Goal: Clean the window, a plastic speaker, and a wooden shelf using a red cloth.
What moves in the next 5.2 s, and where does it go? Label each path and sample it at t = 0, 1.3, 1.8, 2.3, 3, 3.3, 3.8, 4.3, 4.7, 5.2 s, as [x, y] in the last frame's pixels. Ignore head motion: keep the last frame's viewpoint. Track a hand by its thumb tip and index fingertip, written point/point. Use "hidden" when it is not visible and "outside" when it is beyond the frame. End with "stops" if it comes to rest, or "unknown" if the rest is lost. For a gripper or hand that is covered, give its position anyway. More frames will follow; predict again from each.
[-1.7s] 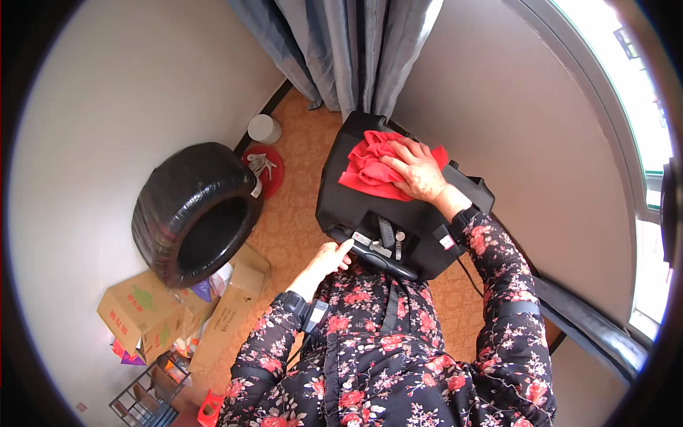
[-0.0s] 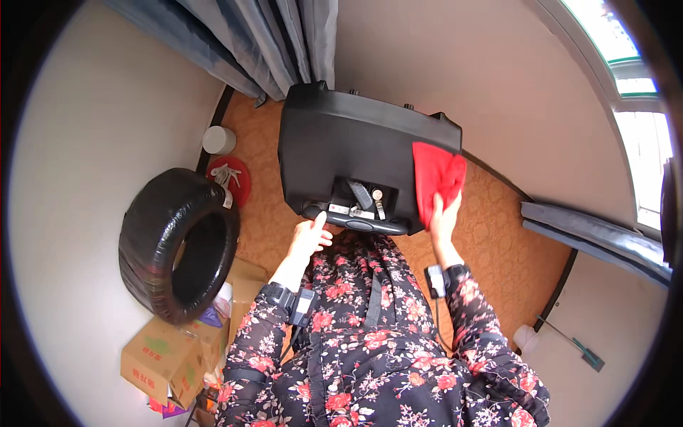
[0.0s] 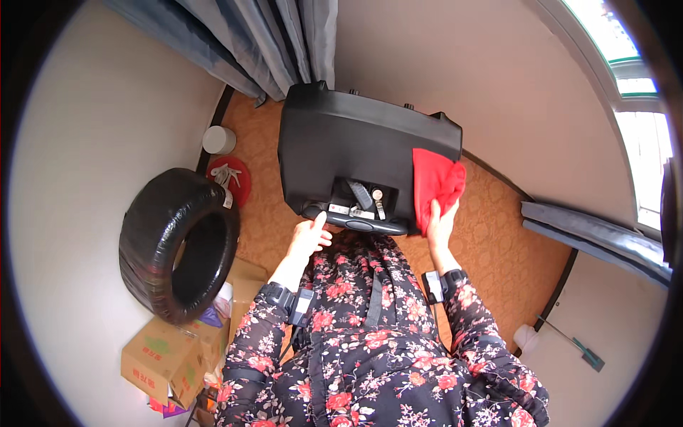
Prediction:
red cloth: [437, 185] [435, 176] [301, 142] [416, 192] [279, 270] [272, 338] [254, 328] [215, 365] [234, 394] [243, 423]
left hand: [325, 212]/[326, 227] [329, 225]/[330, 239] [313, 231]/[315, 246] [289, 261]/[295, 268] [292, 379]/[299, 378] [288, 393]/[294, 390] [291, 403]/[298, 399] [270, 410]/[275, 406] outside/[288, 425] outside
right hand: [436, 193]/[460, 184] [429, 189]/[445, 164] [308, 155]/[295, 135] [423, 207]/[424, 182] [285, 288]/[275, 278] [264, 336]/[257, 322] [256, 336]/[253, 319] [217, 369]/[212, 362] [233, 399]/[228, 388] [239, 426]/[236, 418]

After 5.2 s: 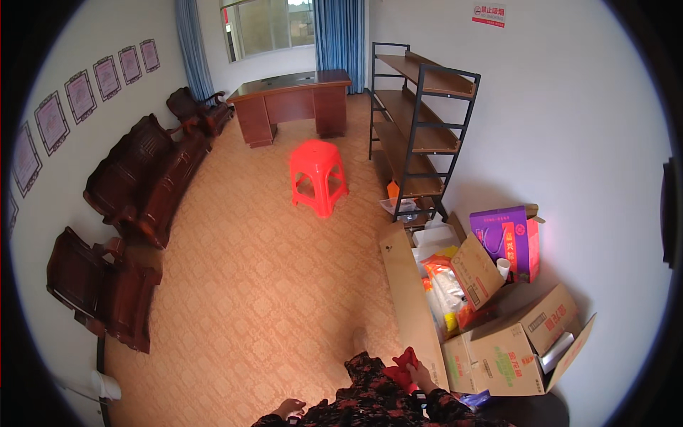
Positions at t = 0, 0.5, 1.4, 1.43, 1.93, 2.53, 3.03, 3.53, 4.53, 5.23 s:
red cloth: [402, 369] [372, 238] [344, 140] [345, 139] [370, 91] [399, 97] [398, 103] [400, 108] [417, 122] [403, 108]
left hand: [306, 401]/[305, 406] [296, 305]/[298, 302] [340, 150]/[345, 152] [341, 147]/[346, 150] [364, 89]/[367, 89] [397, 100]/[401, 95] [404, 105]/[408, 101] [415, 115]/[421, 118] [420, 129]/[422, 125] [408, 114]/[408, 109]
right hand: [407, 365]/[414, 364] [386, 233]/[384, 235] [352, 133]/[351, 138] [354, 131]/[353, 136] [375, 106]/[374, 109] [397, 72]/[397, 69] [413, 53]/[417, 55] [416, 53]/[419, 55] [468, 111]/[471, 112] [465, 112]/[467, 111]

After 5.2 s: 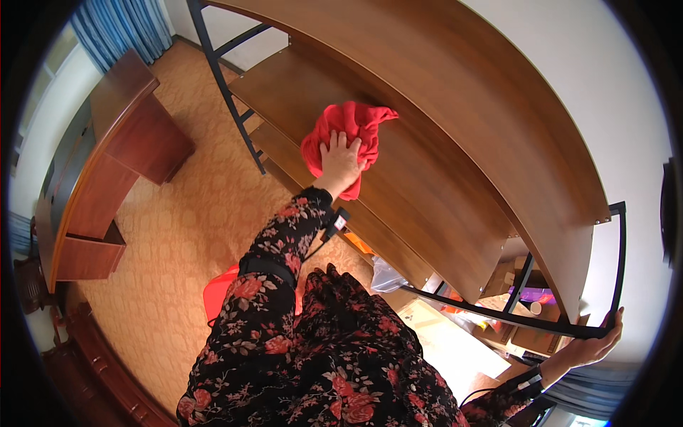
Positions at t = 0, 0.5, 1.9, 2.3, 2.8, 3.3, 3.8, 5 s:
red cloth: [344, 142] [441, 223] [479, 202] [510, 240] [499, 262] [501, 267] [480, 241] [431, 180]
left hand: [369, 163]/[361, 140] [434, 243]/[444, 223] [473, 214]/[483, 198] [511, 259]/[515, 247] [492, 251]/[500, 251] [488, 266]/[496, 265] [491, 241]/[498, 236] [450, 212]/[457, 202]
right hand: [612, 324]/[618, 312] [624, 298]/[625, 285] [636, 268]/[637, 268] [635, 269]/[637, 267] [636, 266]/[638, 263] [636, 261]/[638, 256] [637, 267]/[638, 258] [641, 271]/[642, 255]

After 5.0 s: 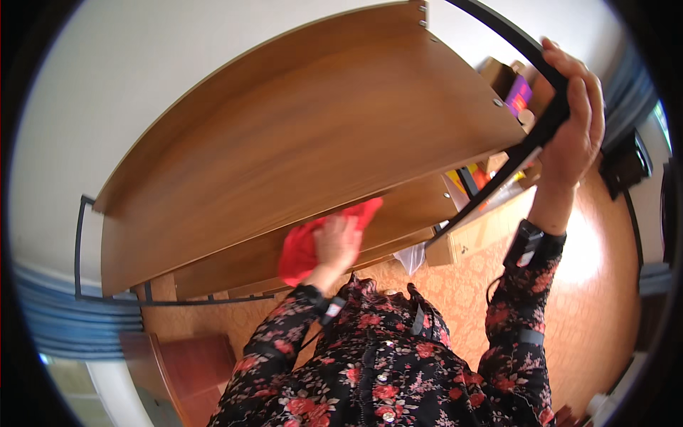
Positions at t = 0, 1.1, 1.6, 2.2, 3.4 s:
red cloth: [320, 240] [301, 268] [307, 249] [395, 199] [360, 226]
left hand: [359, 234]/[354, 220] [316, 285]/[302, 279] [331, 337]/[324, 333] [342, 361]/[340, 359] [273, 316]/[278, 310]
right hand: [579, 84]/[559, 61] [321, 270]/[308, 247] [299, 247]/[286, 229] [387, 200]/[390, 180] [359, 230]/[353, 212]

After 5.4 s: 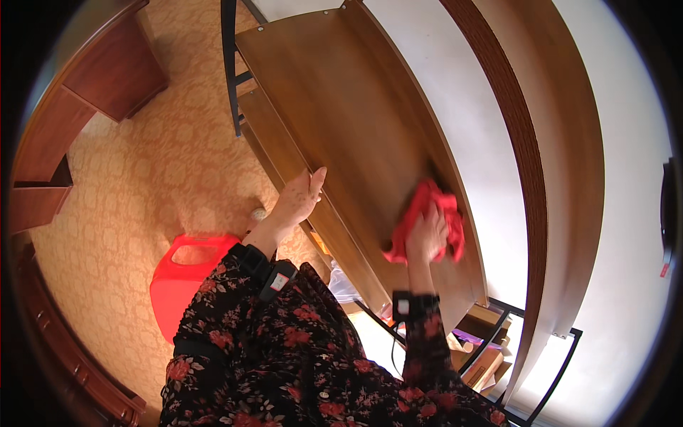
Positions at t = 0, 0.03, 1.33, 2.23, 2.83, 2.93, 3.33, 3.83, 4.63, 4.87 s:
red cloth: [429, 220] [423, 206] [426, 243] [460, 292] [380, 245] [403, 277] [476, 293] [465, 244] [361, 57] [408, 132]
left hand: [322, 170]/[314, 185] [322, 170]/[313, 185] [322, 159]/[317, 176] [317, 158]/[310, 178] [301, 154]/[300, 172] [297, 154]/[296, 173] [333, 163]/[328, 185] [329, 171]/[322, 191] [334, 198]/[327, 189] [329, 194]/[320, 195]
right hand: [423, 222]/[438, 212] [414, 202]/[428, 190] [418, 239]/[435, 227] [458, 286]/[468, 287] [362, 265]/[373, 248] [391, 287]/[404, 273] [488, 290]/[495, 289] [468, 227]/[480, 219] [345, 65]/[358, 46] [390, 138]/[405, 117]

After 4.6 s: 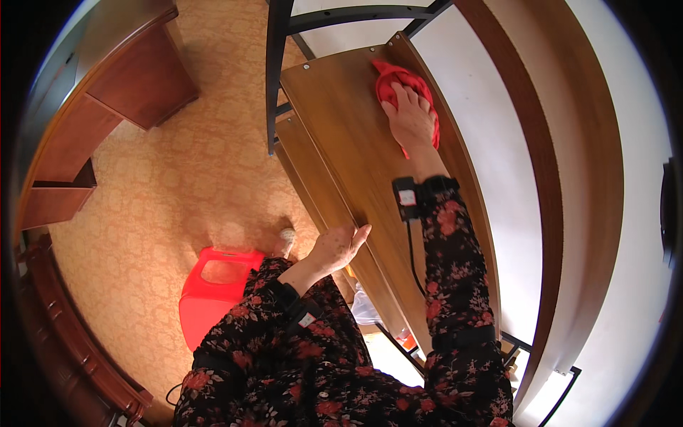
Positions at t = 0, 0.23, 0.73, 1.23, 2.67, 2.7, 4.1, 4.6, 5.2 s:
red cloth: [404, 98] [442, 178] [470, 314] [433, 222] [350, 91] [341, 87] hidden hidden [453, 248]
left hand: [366, 235]/[360, 225] [363, 232]/[353, 230] [357, 214]/[349, 228] [343, 214]/[333, 224] [316, 110]/[311, 137] [313, 111]/[307, 136] [174, 71]/[182, 74] [192, 92]/[189, 85] [320, 34]/[309, 57]
right hand: [388, 105]/[402, 86] [425, 182]/[441, 162] [464, 305]/[478, 302] [415, 213]/[434, 204] [343, 85]/[356, 86] [334, 83]/[347, 82] [441, 236]/[453, 225] [380, 179]/[400, 176] [450, 214]/[464, 215]

